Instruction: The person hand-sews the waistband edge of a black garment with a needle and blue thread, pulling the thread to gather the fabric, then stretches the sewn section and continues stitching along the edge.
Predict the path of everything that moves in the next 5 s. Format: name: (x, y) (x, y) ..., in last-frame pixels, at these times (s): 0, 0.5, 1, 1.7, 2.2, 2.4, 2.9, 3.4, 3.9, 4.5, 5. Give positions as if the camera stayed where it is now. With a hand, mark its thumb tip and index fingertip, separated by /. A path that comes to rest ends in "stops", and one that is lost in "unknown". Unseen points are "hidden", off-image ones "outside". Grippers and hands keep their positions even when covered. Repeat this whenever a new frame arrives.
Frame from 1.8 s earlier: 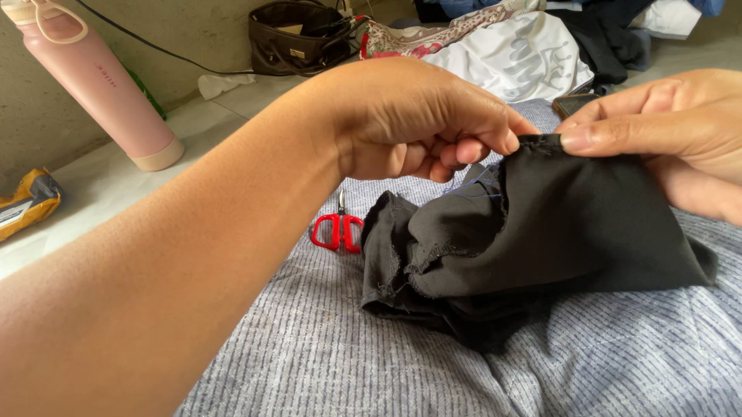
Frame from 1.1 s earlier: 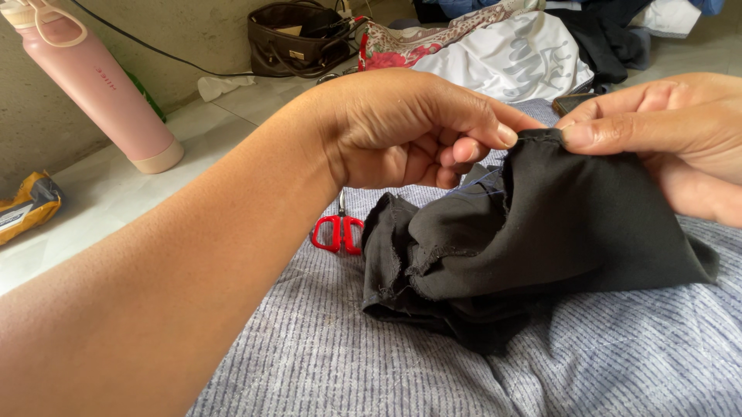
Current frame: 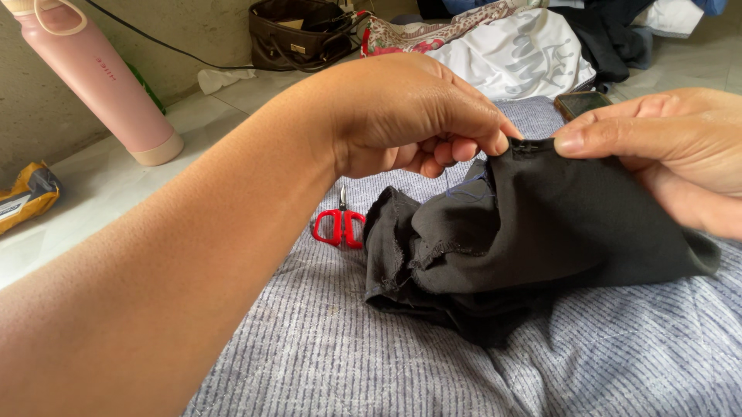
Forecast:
black garment: (533, 237) (533, 241) (529, 246) (530, 249) (530, 258) (529, 255) (524, 250) (526, 247) (521, 254) (523, 241) (521, 239)
sewing needle with blue thread: (519, 147) (518, 153) (511, 149) (512, 150) (513, 162) (505, 156) (528, 147) (506, 157) (491, 170) (508, 148) (509, 143)
left hand: (502, 143)/(508, 148) (508, 148)/(499, 165) (491, 149)/(513, 146) (495, 141)/(498, 151) (500, 159)/(487, 177) (493, 149)/(494, 164) (497, 146)/(505, 154) (495, 150)/(484, 165) (479, 162)/(473, 180) (490, 149)/(489, 151) (496, 141)/(486, 146)
right hand: (577, 140)/(549, 155) (550, 147)/(530, 160) (555, 142)/(530, 164) (567, 146)/(536, 160) (547, 162)/(532, 173) (553, 153)/(527, 167) (553, 135)/(520, 149) (547, 148)/(530, 160) (529, 177)/(514, 163) (547, 157)/(566, 143) (537, 148)/(527, 142)

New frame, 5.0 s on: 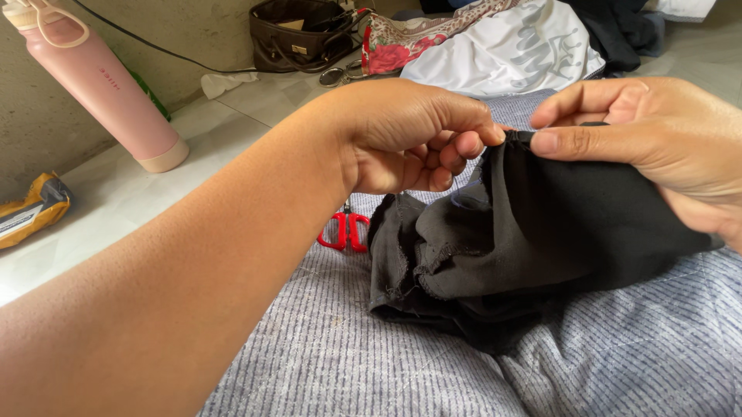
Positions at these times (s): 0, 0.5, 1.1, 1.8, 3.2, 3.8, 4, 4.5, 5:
black garment: (527, 234) (528, 236) (527, 235) (517, 258) (505, 267) (518, 249) (519, 249) (520, 243) (512, 243)
sewing needle with blue thread: (514, 137) (516, 138) (527, 132) (533, 180) (507, 200) (544, 146) (542, 147) (556, 129) (560, 117)
left hand: (500, 136)/(490, 140) (502, 134)/(484, 141) (511, 132)/(492, 142) (513, 181)/(523, 180) (492, 208)/(490, 212) (522, 147)/(520, 156) (522, 144)/(508, 152) (539, 126)/(525, 144) (540, 113)/(535, 136)
right hand: (543, 141)/(533, 135) (553, 133)/(535, 152) (563, 131)/(535, 149) (563, 173)/(540, 188) (542, 201)/(532, 207) (573, 140)/(540, 159) (576, 139)/(543, 160) (575, 120)/(541, 137) (570, 119)/(547, 133)

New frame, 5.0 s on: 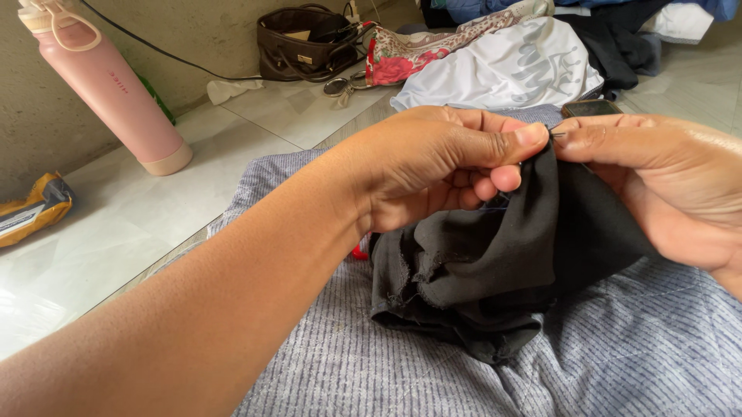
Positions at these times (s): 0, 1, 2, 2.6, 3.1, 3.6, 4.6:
black garment: (510, 255) (519, 247) (523, 249) (521, 258) (521, 259) (513, 241) (474, 267)
sewing needle with blue thread: (556, 134) (527, 136) (508, 151) (489, 179) (490, 175) (491, 149) (484, 171)
left hand: (537, 130)/(532, 152) (504, 146)/(507, 153) (485, 148)/(474, 157) (462, 181)/(465, 189) (463, 177)/(465, 185) (468, 157)/(472, 159) (469, 182)/(475, 178)
right hand: (565, 135)/(544, 148) (566, 129)/(541, 145) (549, 138)/(538, 159) (532, 176)/(523, 180) (526, 172)/(521, 177) (546, 137)/(527, 150) (525, 166)/(501, 174)

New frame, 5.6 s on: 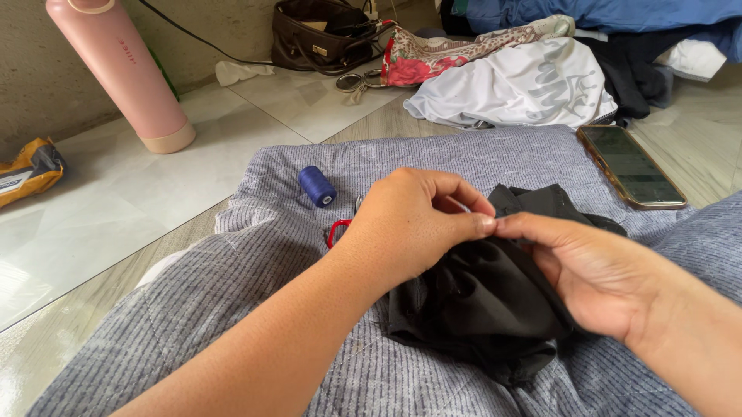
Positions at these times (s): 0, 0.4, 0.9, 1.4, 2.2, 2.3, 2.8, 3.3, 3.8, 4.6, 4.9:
black garment: (493, 295) (515, 277) (512, 266) (490, 288) (489, 295) (490, 295) (488, 277) (501, 270) (520, 273) stops
sewing needle with blue thread: (496, 222) (468, 283) (453, 301) (498, 178) (473, 219) (474, 216) (441, 85) (177, 89) (587, 145) (590, 162) (597, 138)
left hand: (486, 228)/(481, 218) (458, 280)/(454, 279) (440, 295)/(448, 297) (495, 172)/(494, 168) (468, 221)/(465, 220) (467, 215)/(465, 214) (415, 74)/(416, 75) (164, 98)/(163, 88) (575, 147)/(573, 137) (582, 166)/(568, 180) (585, 136)/(595, 157)
right hand: (506, 227)/(487, 231) (469, 283)/(459, 294) (460, 308)/(451, 314) (504, 178)/(498, 179) (476, 228)/(475, 228) (476, 222)/(471, 224) (554, 170)/(548, 171) (637, 167)/(633, 164) (623, 152)/(611, 148) (626, 158)/(619, 158) (630, 156)/(619, 154)

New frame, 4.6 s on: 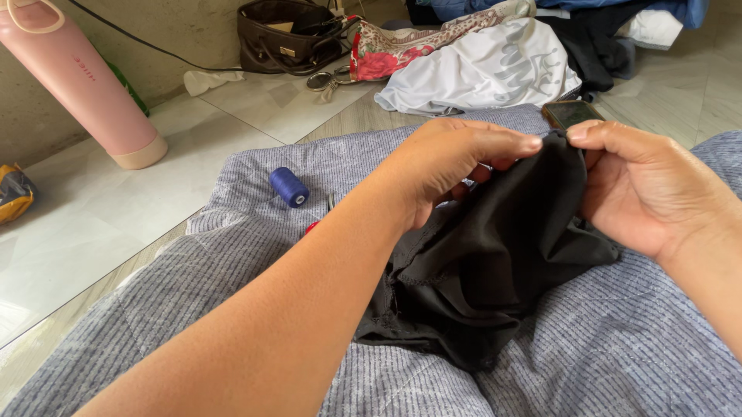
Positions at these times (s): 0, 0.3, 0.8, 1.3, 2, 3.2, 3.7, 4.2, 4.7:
black garment: (493, 255) (494, 258) (489, 244) (489, 243) (499, 235) (530, 203) (520, 202) (506, 217) (507, 202)
sewing needle with blue thread: (543, 140) (546, 116) (348, 43) (194, 68) (339, 126) hidden hidden hidden hidden
left hand: (534, 145)/(525, 160) (535, 115)/(547, 134) (320, 40)/(336, 39) (157, 63)/(179, 60) (325, 130)/(308, 146) (549, 78)/(566, 80) (502, 91)/(502, 86) (486, 107)/(487, 89) (450, 73)/(450, 66)
right hand: (579, 133)/(573, 134) (583, 131)/(573, 130) (632, 125)/(627, 123) (635, 125)/(632, 122) (671, 96)/(670, 105) (685, 67)/(675, 82) (592, 68)/(575, 95) (532, 98)/(529, 114) (617, 94)/(603, 108)

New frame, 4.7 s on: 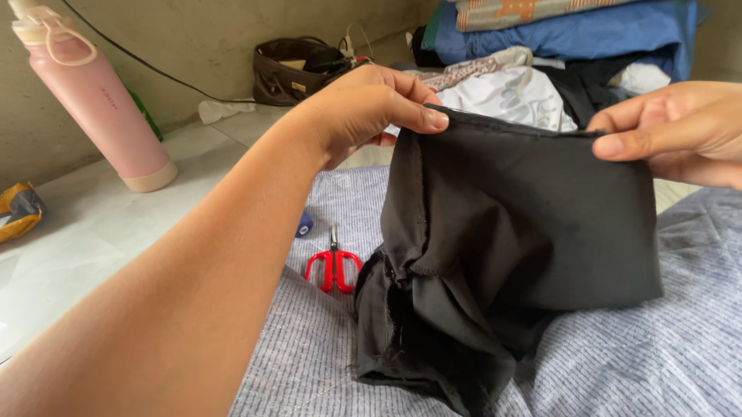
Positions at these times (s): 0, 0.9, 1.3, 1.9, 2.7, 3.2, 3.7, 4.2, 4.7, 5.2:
black garment: (499, 243) (500, 259) (505, 261) (486, 281) (484, 292) (484, 292) (484, 292) (502, 292) (493, 277) (439, 251)
sewing needle with blue thread: hidden hidden hidden (487, 91) (377, 95) (406, 89) (431, 83) hidden hidden hidden
left hand: (446, 126)/(446, 119) (542, 112)/(545, 122) (554, 145)/(550, 149) (476, 86)/(483, 99) (356, 84)/(357, 110) (394, 148)/(384, 169) (415, 81)/(411, 92) (533, 130)/(541, 140) (488, 178)/(492, 190) (414, 151)/(415, 127)
right hand: (597, 148)/(585, 159) (605, 131)/(583, 124) (596, 148)/(578, 140) (573, 187)/(562, 187) (628, 108)/(630, 93) (406, 167)/(394, 136) (495, 150)/(485, 168) (579, 217)/(580, 224) (557, 195)/(549, 179) (544, 233)/(570, 210)

